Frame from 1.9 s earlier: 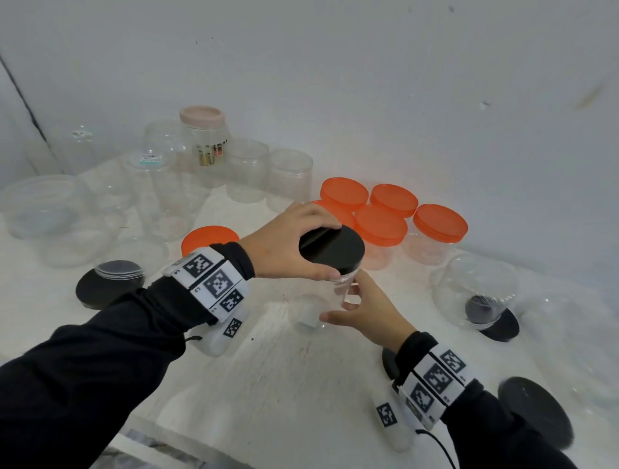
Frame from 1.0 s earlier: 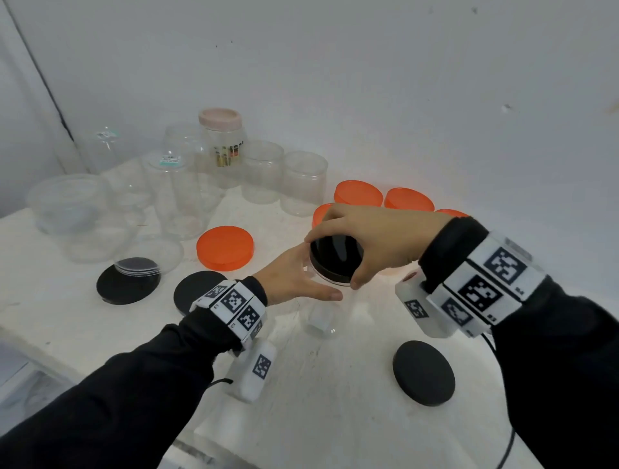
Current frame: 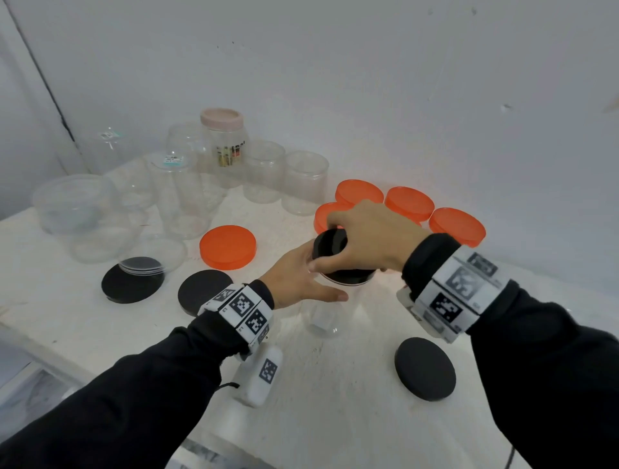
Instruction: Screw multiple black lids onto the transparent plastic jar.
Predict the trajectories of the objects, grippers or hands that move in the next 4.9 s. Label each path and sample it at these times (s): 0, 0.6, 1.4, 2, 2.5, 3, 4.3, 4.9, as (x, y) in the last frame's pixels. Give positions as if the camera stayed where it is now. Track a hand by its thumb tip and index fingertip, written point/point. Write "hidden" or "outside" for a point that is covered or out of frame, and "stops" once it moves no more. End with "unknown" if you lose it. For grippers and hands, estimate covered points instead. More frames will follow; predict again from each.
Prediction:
black screw lid: (339, 255) (338, 255) (339, 257) (340, 257) (338, 260) (401, 254) (527, 221) (510, 214)
tall clear plastic jar: (332, 304) (331, 304) (332, 305) (333, 307) (332, 307) (384, 292) (499, 249) (488, 244)
left hand: (347, 295)/(344, 246) (350, 296)/(345, 244) (353, 297)/(345, 242) (352, 297)/(344, 243) (350, 298)/(344, 247) (380, 296)/(378, 232) (364, 243)/(352, 220) (365, 243)/(354, 218)
right hand: (306, 265)/(327, 237) (328, 285)/(312, 238) (329, 283)/(311, 235) (320, 275)/(313, 236) (324, 283)/(307, 237) (380, 272)/(371, 218) (511, 236)/(516, 200) (501, 228)/(502, 207)

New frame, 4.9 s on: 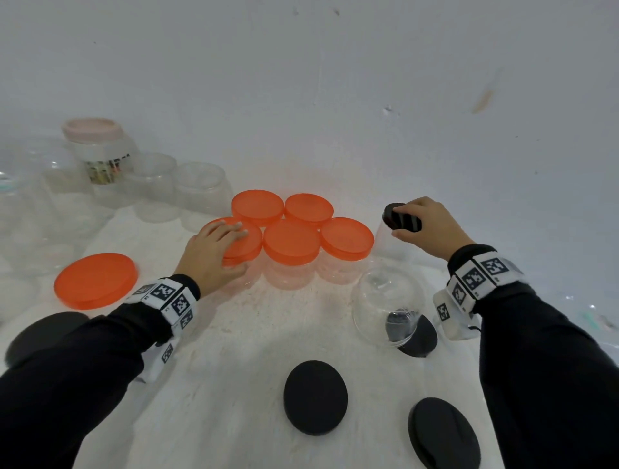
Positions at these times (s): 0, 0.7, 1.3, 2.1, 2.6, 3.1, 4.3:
short wide clear jar: (388, 306) (388, 306) (316, 269) (203, 315) (170, 325) (165, 346) (140, 367)
orange screw lid: (96, 279) (96, 279) (96, 279) (107, 282) (106, 265) (89, 302) (107, 331)
left hand: (250, 261)/(247, 233) (250, 261)/(245, 233) (214, 240)/(211, 222) (122, 305)/(131, 253) (122, 295)/(131, 227) (91, 350)/(145, 251) (120, 381)/(142, 273)
right hand: (394, 232)/(395, 210) (369, 327)/(353, 264) (322, 306)/(327, 238) (187, 357)/(222, 277) (151, 369)/(211, 291) (144, 378)/(195, 306) (111, 381)/(120, 281)

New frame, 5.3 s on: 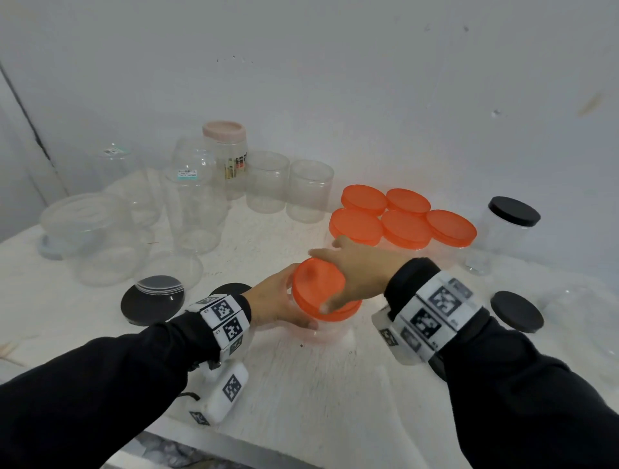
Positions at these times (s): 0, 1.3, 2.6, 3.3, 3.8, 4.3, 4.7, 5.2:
short wide clear jar: (326, 324) (323, 325) (320, 325) (345, 307) (374, 290) (379, 289) stops
orange screw lid: (325, 288) (322, 294) (321, 292) (354, 276) (386, 260) (390, 257) stops
black screw lid: (437, 366) (437, 366) (437, 366) (437, 366) (437, 366) (437, 366) (437, 366) (455, 363)
tall clear plastic jar: (576, 314) (576, 314) (576, 314) (576, 314) (576, 314) (576, 314) (576, 314) (595, 320)
left hand: (321, 329)/(320, 269) (321, 329)/(319, 267) (320, 333)/(318, 271) (342, 301)/(339, 259) (380, 282)/(365, 246) (380, 266)/(365, 238) (469, 353)/(473, 319) (460, 393)/(476, 340)
right hand: (318, 313)/(306, 254) (332, 320)/(290, 266) (309, 312)/(299, 257) (357, 303)/(348, 274) (397, 282)/(386, 268) (418, 280)/(411, 252) (564, 323)/(583, 290) (574, 351)/(592, 300)

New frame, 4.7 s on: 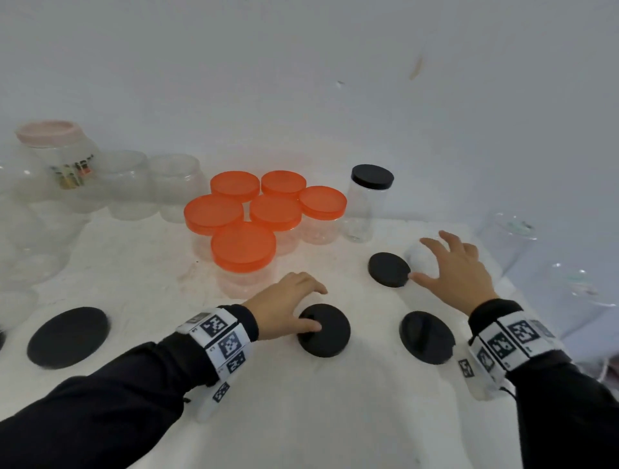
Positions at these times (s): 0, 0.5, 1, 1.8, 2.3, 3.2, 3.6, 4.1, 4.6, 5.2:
black screw lid: (324, 330) (319, 332) (315, 284) (308, 225) (343, 242) (359, 259) (354, 258) (354, 259) (351, 259) (355, 263)
tall clear plastic jar: (432, 263) (441, 264) (408, 252) (350, 283) (364, 303) (369, 316) (371, 318) (372, 318) (369, 318) (373, 322)
left hand: (323, 323)/(330, 288) (326, 362)/(344, 306) (351, 317)/(335, 260) (347, 246)/(324, 213) (390, 271)/(361, 229) (396, 306)/(341, 240) (387, 300)/(364, 255) stops
right hand: (410, 273)/(424, 239) (426, 295)/(436, 247) (407, 278)/(428, 222) (342, 311)/(360, 254) (357, 321)/(372, 275) (394, 286)/(369, 221) (383, 296)/(334, 252) (378, 298)/(339, 260) (396, 290)/(341, 269) (352, 288)/(359, 250)

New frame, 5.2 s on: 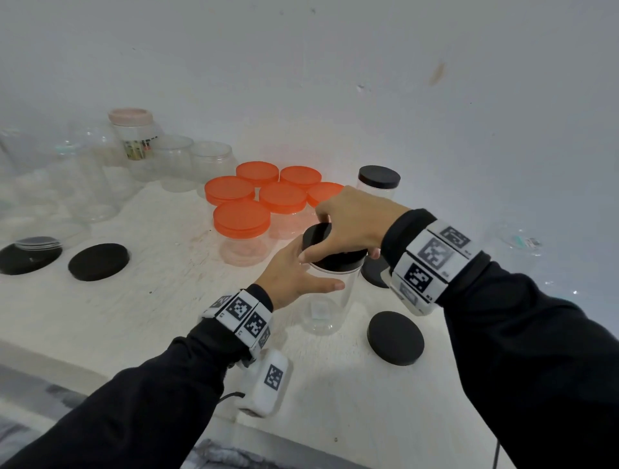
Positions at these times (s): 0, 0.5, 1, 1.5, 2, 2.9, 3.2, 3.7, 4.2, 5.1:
black screw lid: (334, 248) (334, 248) (334, 250) (335, 250) (336, 251) (335, 252) (335, 252) (332, 253) (334, 244) (345, 191)
tall clear plastic jar: (326, 297) (327, 297) (327, 299) (328, 300) (328, 300) (329, 301) (329, 302) (329, 302) (332, 288) (340, 231)
left hand: (341, 282)/(330, 234) (342, 283)/(330, 234) (342, 286)/(329, 238) (345, 288)/(332, 238) (341, 287)/(331, 239) (346, 290)/(333, 240) (344, 289)/(332, 240) (345, 289)/(332, 243) (306, 272)/(297, 228) (262, 227)/(253, 203)
right hand: (299, 252)/(325, 227) (301, 258)/(316, 231) (296, 254)/(324, 231) (303, 260)/(317, 231) (298, 256)/(322, 234) (306, 266)/(318, 236) (325, 278)/(303, 238) (306, 270)/(310, 239) (329, 269)/(315, 222) (343, 219)/(342, 191)

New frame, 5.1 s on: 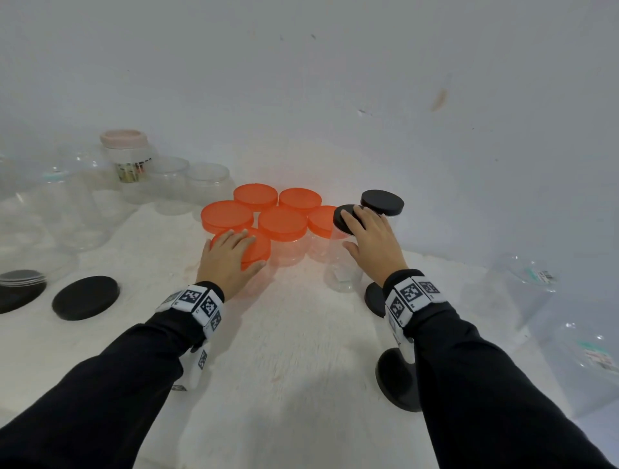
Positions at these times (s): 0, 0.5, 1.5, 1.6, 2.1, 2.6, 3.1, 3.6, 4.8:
tall clear plastic jar: (343, 260) (344, 258) (356, 260) (356, 260) (356, 260) (356, 260) (356, 260) hidden hidden
black screw lid: (399, 380) (399, 380) (412, 383) (410, 383) (373, 330) (306, 292) (301, 259) (348, 256) (367, 281)
tall clear plastic jar: (574, 367) (574, 367) (574, 367) (574, 367) (535, 388) (425, 355) (377, 324) (369, 329) (365, 348)
left hand: (263, 257)/(252, 232) (263, 257)/(252, 233) (414, 419)/(444, 360) (409, 419)/(443, 368) (386, 367)/(397, 311) (330, 329)/(322, 265) (324, 288)/(315, 236) (367, 283)/(363, 237) (377, 333)/(349, 258)
right hand: (347, 249)/(346, 219) (343, 237)/(346, 203) (547, 391)/(535, 319) (551, 389)/(536, 323) (524, 404)/(528, 322) (428, 379)/(443, 319) (371, 348)/(385, 310) (354, 351)/(371, 304) (373, 306)/(358, 235)

